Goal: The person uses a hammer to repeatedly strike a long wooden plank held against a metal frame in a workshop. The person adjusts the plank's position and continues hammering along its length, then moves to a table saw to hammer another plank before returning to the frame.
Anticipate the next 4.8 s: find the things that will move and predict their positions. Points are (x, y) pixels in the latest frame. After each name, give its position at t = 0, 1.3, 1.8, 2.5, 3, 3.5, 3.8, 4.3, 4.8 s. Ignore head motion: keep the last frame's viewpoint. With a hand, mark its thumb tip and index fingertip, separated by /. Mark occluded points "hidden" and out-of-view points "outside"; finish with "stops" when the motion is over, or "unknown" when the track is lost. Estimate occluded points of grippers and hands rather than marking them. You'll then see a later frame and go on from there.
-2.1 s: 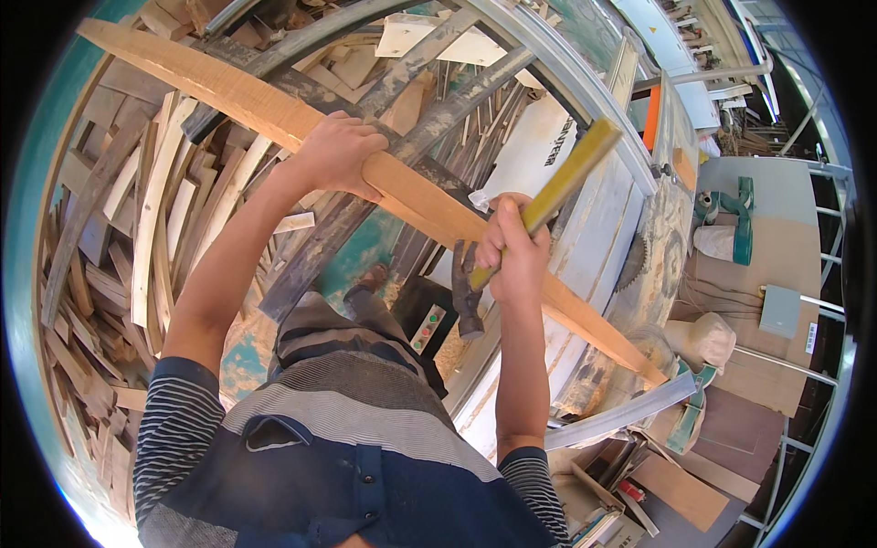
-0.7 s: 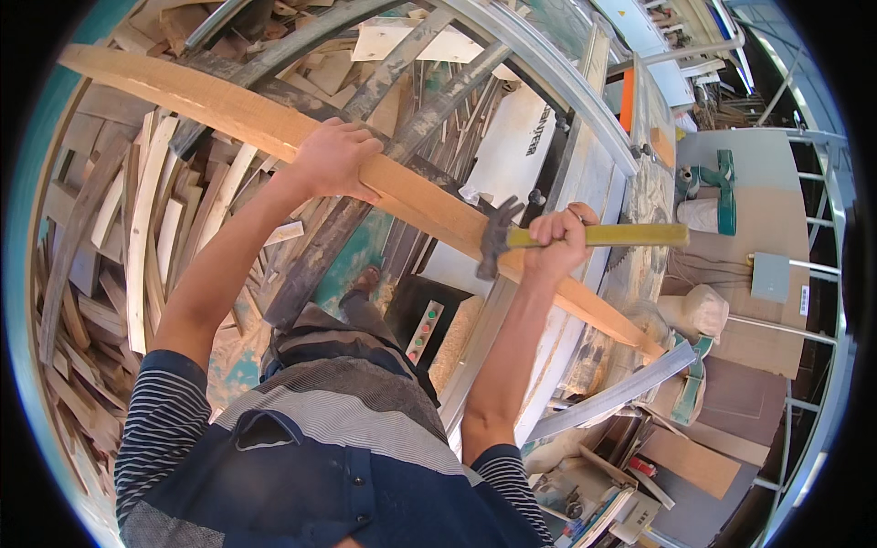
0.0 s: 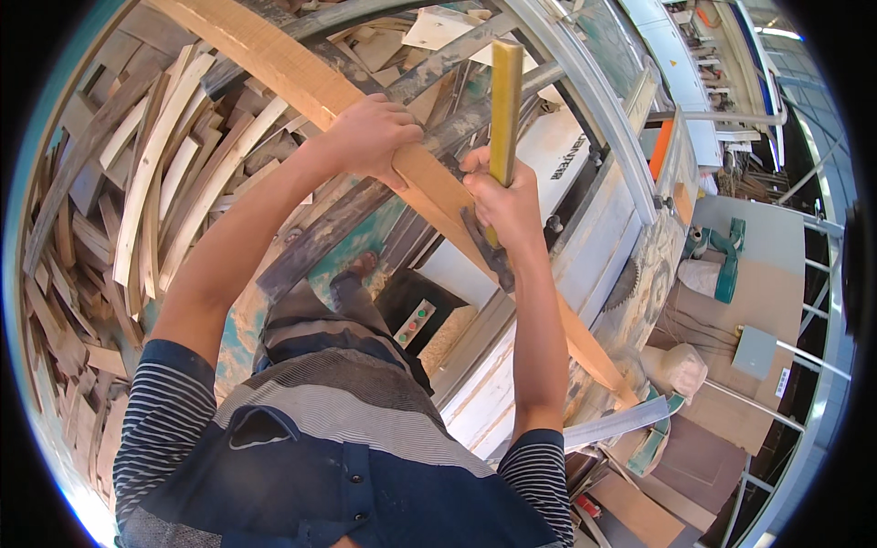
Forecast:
claw hammer with yellow handle: (502, 171) (589, 336) (518, 220) (539, 244) (559, 355) (510, 324) (457, 333) (354, 363) (270, 395)
long orange-brown wooden plank: (418, 175) (415, 177) (427, 183) (420, 183) (408, 168) (338, 102) stops
left hand: (397, 185)/(410, 139) (384, 180)/(399, 135) (396, 183)/(407, 139) (390, 186)/(401, 144) (394, 186)/(400, 141) (437, 195)/(431, 160) (391, 247)/(401, 259) (318, 299)/(324, 303) (276, 322)/(293, 291)
right hand: (473, 185)/(469, 182) (655, 322)/(637, 334) (487, 103)/(505, 135) (550, 210)/(548, 220) (638, 398)/(615, 399) (637, 359)/(593, 360) (626, 377)/(584, 377) (468, 405)/(461, 393) (320, 419)/(339, 401)

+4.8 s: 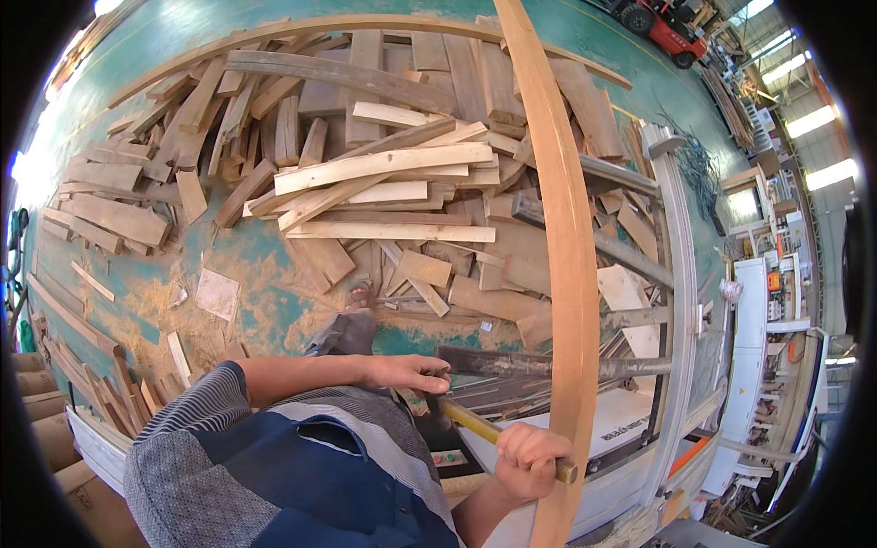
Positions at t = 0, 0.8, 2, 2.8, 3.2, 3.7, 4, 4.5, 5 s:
claw hammer with yellow handle: (486, 430) (449, 226) (632, 54) (545, 1) outside outside outside outside outside
long orange-brown wooden plank: (575, 295) (575, 295) (543, 167) (544, 184) (546, 186) (549, 188) (551, 193) stops
left hand: (444, 385)/(447, 374) (419, 253)/(417, 267) (526, 138)/(546, 118) (538, 131)/(554, 123) stops
right hand: (546, 460)/(530, 461) (502, 217)/(483, 225) (661, 44)/(653, 54) outside outside outside outside outside/(495, 1) outside

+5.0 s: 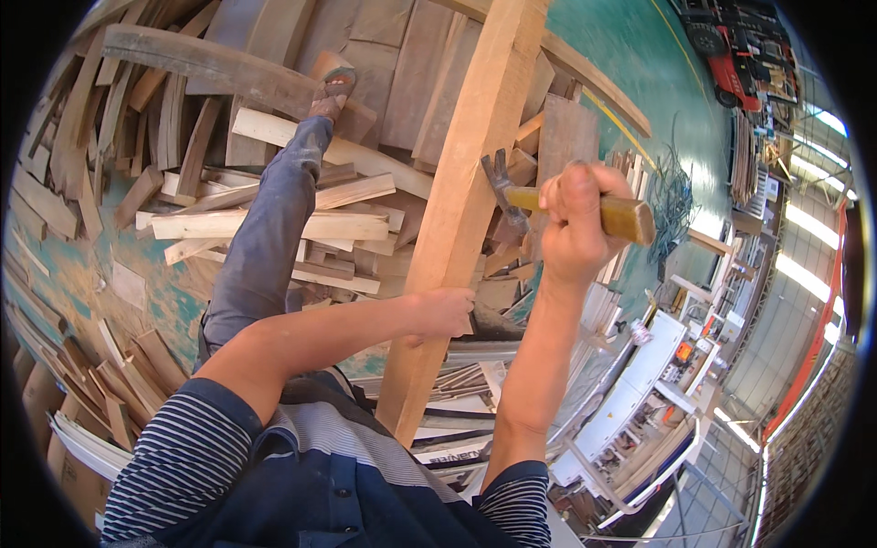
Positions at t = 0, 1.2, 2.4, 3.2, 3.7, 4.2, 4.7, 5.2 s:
claw hammer with yellow handle: (545, 203) (556, 222) (562, 299) (563, 217) (542, 138) (554, 199) (566, 315) (533, 149)
left hand: (408, 336)/(435, 326) (404, 361)/(431, 354) (393, 364)/(422, 355) (395, 367)/(423, 358) (402, 367)/(425, 361) (401, 369)/(425, 361) (393, 364)/(422, 356) (403, 369)/(426, 362)
right hand: (586, 162)/(575, 177) (621, 151)/(609, 173) (628, 281)/(615, 289) (622, 164)/(607, 179) (580, 40)/(573, 58) (654, 202)/(636, 214) (640, 320)/(610, 326) (542, 66)/(536, 96)

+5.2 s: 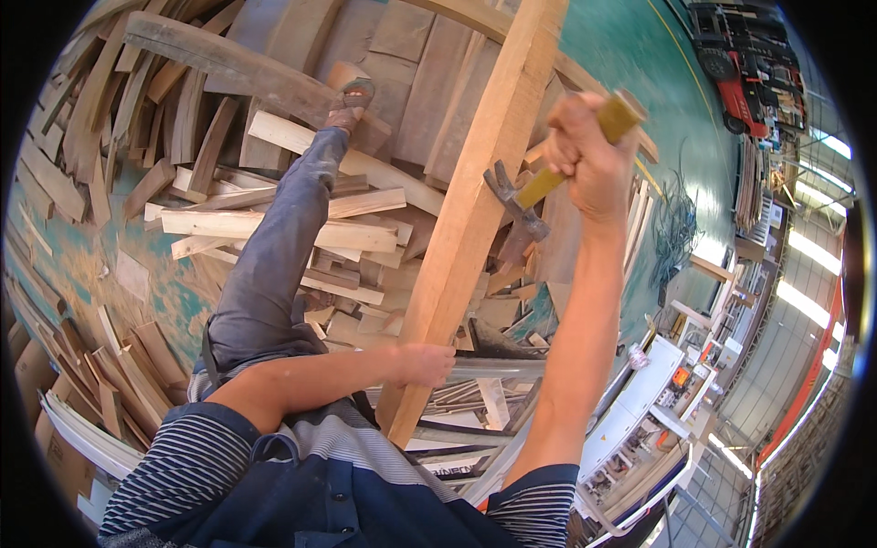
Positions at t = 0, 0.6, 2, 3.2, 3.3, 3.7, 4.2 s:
claw hammer with yellow handle: (548, 178) (570, 236) (524, 80) (532, 399) (522, 406) (484, 423) (463, 440)
long orange-brown wooden plank: (423, 342) (416, 359) (409, 339) (398, 389) (407, 379) stops
left hand: (404, 381)/(427, 375) (398, 379)/(426, 370) (392, 371)/(414, 366) (421, 304)/(424, 295) (429, 288)/(437, 290) (407, 327)/(406, 326) (394, 338)/(396, 330)
right hand: (562, 100)/(554, 127) (613, 209)/(609, 198) (507, 62)/(494, 55) (609, 428)/(623, 430) (600, 435)/(616, 436) (539, 434)/(554, 429) (500, 455)/(511, 450)

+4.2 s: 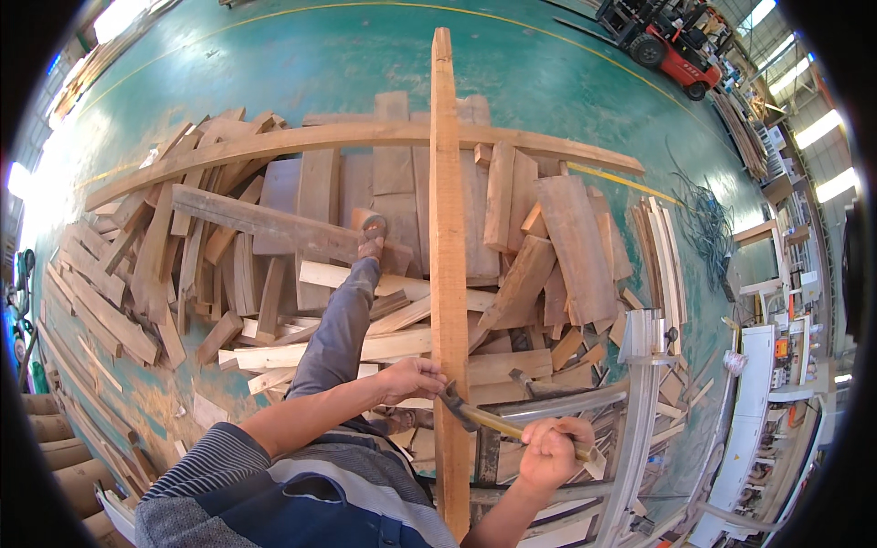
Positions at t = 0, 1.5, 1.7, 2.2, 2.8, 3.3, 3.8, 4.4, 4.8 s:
claw hammer with yellow handle: (507, 429) (523, 414) (524, 409) (549, 340) (536, 268) (526, 326) (482, 244) (482, 231) (495, 243)
long orange-brown wooden plank: (451, 390) (447, 369) (448, 371) (449, 373) (449, 379) stops
left hand: (443, 386)/(444, 379) (441, 238)/(445, 229) (443, 238)/(448, 230) (474, 355)/(470, 344) (462, 316)/(477, 294) (457, 310)/(467, 317) (458, 300)/(469, 303) (481, 351)/(466, 351) (480, 351)/(468, 350)
right hand: (553, 436)/(560, 425) (554, 413)/(560, 403) (558, 401)/(565, 392) (602, 303)/(596, 289) (611, 218)/(604, 214) (588, 331)/(611, 301) (501, 266)/(518, 263) (504, 244)/(521, 245) (518, 264)/(536, 265)

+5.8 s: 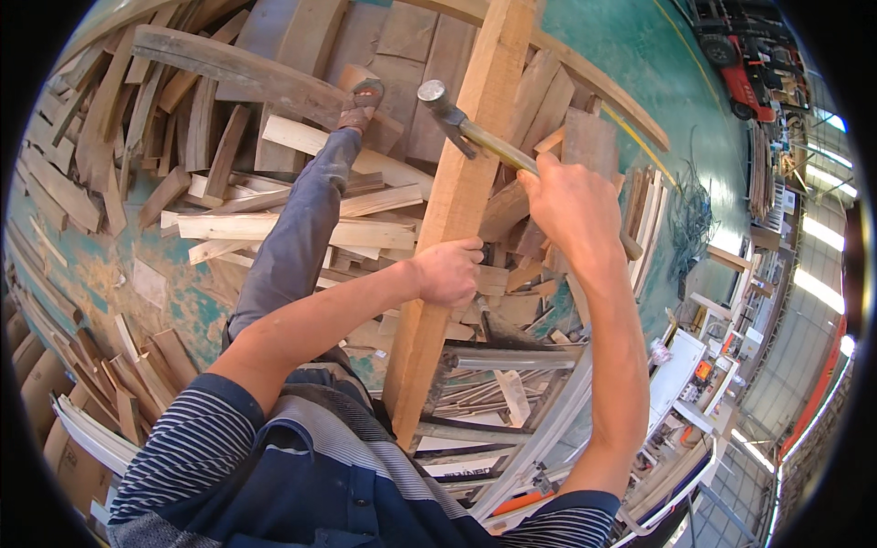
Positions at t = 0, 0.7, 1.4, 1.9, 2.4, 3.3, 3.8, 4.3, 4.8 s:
claw hammer with yellow handle: (510, 155) (543, 241) (533, 180) (515, 212) (485, 222) (412, 267) (531, 257) (574, 239) (559, 213)
left hand: (463, 295)/(449, 289) (465, 294)/(451, 287) (465, 293)/(452, 287) (465, 289)/(452, 282) (460, 351)/(462, 343) (444, 356)/(452, 345) (439, 354)/(428, 350) (441, 361)/(432, 355) (438, 363)/(432, 359)
right hand: (527, 177)/(551, 183) (539, 259)/(547, 273) (551, 209)/(574, 222) (524, 273)/(539, 283) (482, 291)/(501, 280) (411, 333)/(439, 306) (565, 305)/(584, 279) (700, 285)/(687, 281) (695, 151)/(666, 176)

